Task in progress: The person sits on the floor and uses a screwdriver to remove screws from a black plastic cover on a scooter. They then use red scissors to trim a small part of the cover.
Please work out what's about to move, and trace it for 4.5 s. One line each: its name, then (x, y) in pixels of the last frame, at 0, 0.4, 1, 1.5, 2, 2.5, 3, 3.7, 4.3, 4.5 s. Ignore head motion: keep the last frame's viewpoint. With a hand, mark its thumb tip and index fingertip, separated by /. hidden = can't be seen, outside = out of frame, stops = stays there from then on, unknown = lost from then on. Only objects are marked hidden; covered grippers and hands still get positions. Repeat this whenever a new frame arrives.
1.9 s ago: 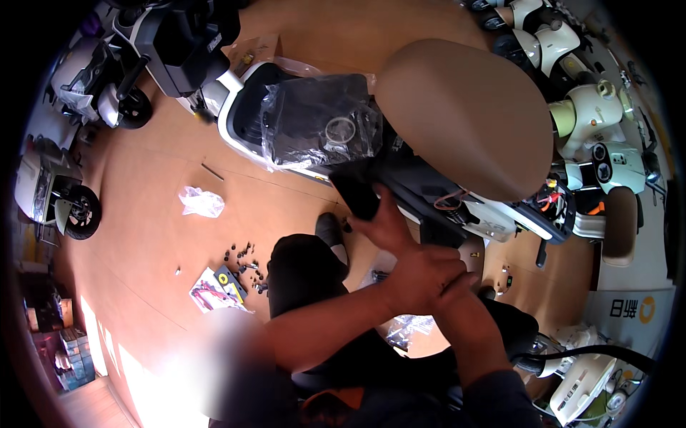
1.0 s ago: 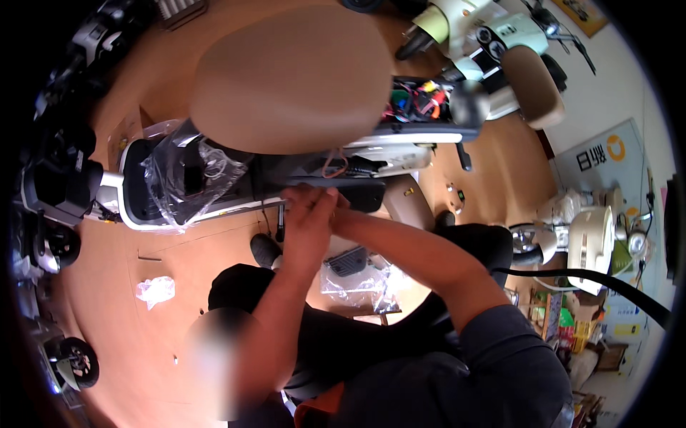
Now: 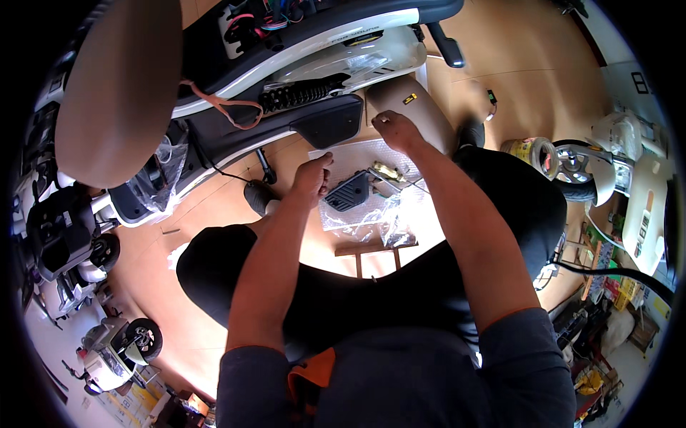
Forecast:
left hand: (329, 154)/(332, 164) (331, 140)/(341, 149) (326, 140)/(339, 147) (330, 139)/(350, 143) (332, 139)/(349, 139) (331, 138)/(349, 137) (331, 138)/(344, 139) stops
right hand: (372, 121)/(379, 119) (356, 109)/(357, 101) (351, 108)/(351, 99) (364, 126)/(369, 121) (351, 161)/(348, 156) (348, 161)/(345, 154) (362, 127)/(366, 122) (353, 122)/(353, 119) stops

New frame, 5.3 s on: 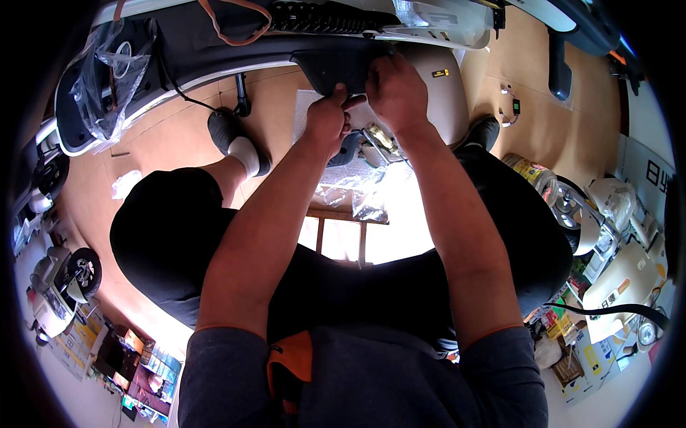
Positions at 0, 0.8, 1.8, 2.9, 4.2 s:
yellow-handled screwdriver: (383, 138) (383, 138) (376, 132) (452, 107) (436, 100)
right hand: (374, 73)/(376, 71) (378, 74)/(380, 69) (382, 138)/(384, 128) (453, 112)/(470, 92) (441, 102)/(456, 84)

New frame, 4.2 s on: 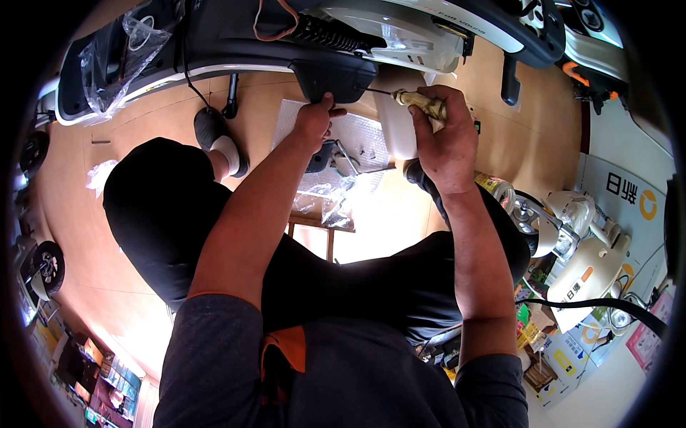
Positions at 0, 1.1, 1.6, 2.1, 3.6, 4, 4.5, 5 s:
yellow-handled screwdriver: (414, 101) (404, 98) (398, 103) (396, 106) (394, 85) (392, 88) (398, 78) (386, 68)
right hand: (415, 109)/(428, 94) (410, 108)/(419, 90) (405, 113)/(408, 96) (403, 116)/(406, 100) (402, 94)/(411, 77) (401, 97)/(409, 79) (396, 86)/(414, 68) (393, 66)/(407, 47)

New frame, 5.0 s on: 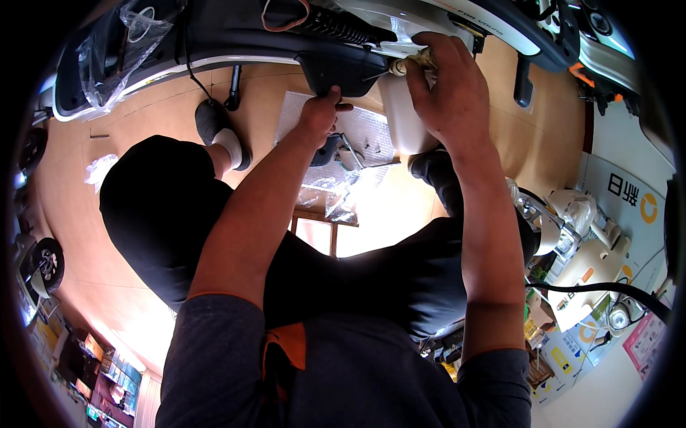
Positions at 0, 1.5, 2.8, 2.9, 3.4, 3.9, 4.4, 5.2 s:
left hand: (338, 87)/(344, 102) (338, 87)/(344, 103) (339, 90)/(348, 102) (344, 87)/(350, 97) (345, 84)/(350, 92) (350, 95)/(350, 98) (355, 91)/(355, 90) (330, 91)/(335, 105)
right hand: (407, 62)/(422, 43) (403, 59)/(406, 26) (410, 67)/(411, 32) (415, 62)/(421, 27) (417, 57)/(414, 30) (419, 59)/(423, 38) (439, 59)/(442, 47) (407, 65)/(421, 49)

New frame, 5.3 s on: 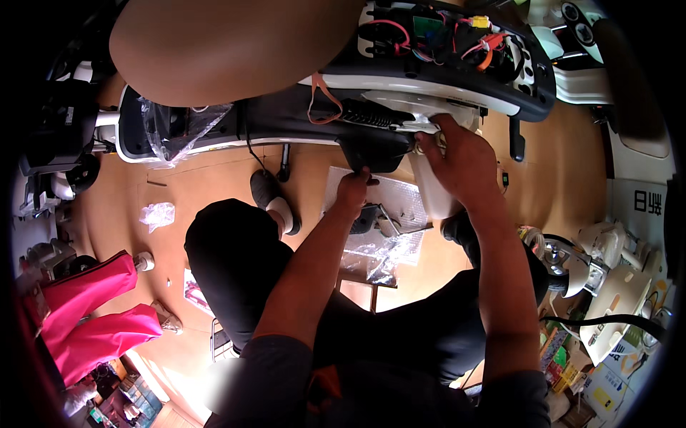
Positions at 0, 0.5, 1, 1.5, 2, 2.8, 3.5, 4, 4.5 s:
left hand: (367, 165)/(373, 177) (366, 165)/(372, 177) (366, 166)/(371, 177) (367, 165)/(371, 177) (348, 156)/(362, 168) (350, 148)/(361, 162) (356, 153)/(368, 166) (382, 163)/(384, 170) (382, 162)/(385, 170)
right hand: (422, 138)/(432, 123) (424, 144)/(432, 126) (425, 158)/(427, 133) (416, 142)/(429, 125) (431, 146)/(438, 132) (427, 145)/(440, 132) (422, 139)/(435, 125) (427, 146)/(441, 130) (422, 142)/(441, 131)

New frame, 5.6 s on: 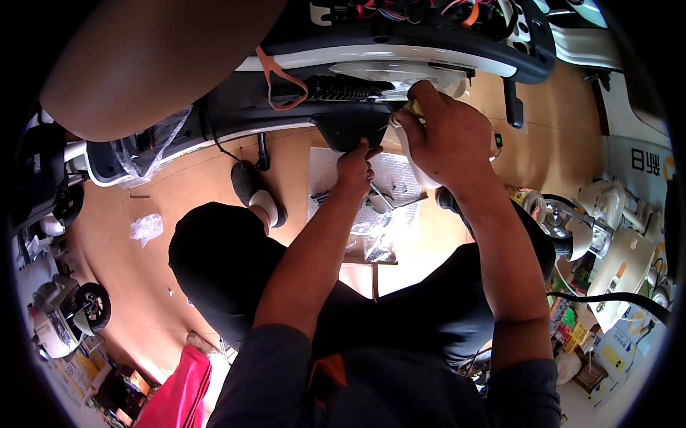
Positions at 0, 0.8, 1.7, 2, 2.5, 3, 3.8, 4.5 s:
yellow-handled screwdriver: (405, 112) (450, 109) (434, 130) (427, 126) (436, 124) (443, 124) (392, 181) (385, 164)
left hand: (364, 138)/(369, 147) (340, 163)/(346, 152) (311, 140)/(324, 143) (305, 133)/(318, 133) (300, 125)/(310, 131) (304, 124)/(314, 127) (320, 140)/(325, 140) (334, 146)/(340, 134)
right hand: (406, 117)/(417, 100) (441, 114)/(458, 96) (448, 127)/(452, 116) (450, 120)/(450, 114) (464, 120)/(462, 115) (468, 121)/(466, 115) (396, 199)/(405, 173) (389, 181)/(397, 159)

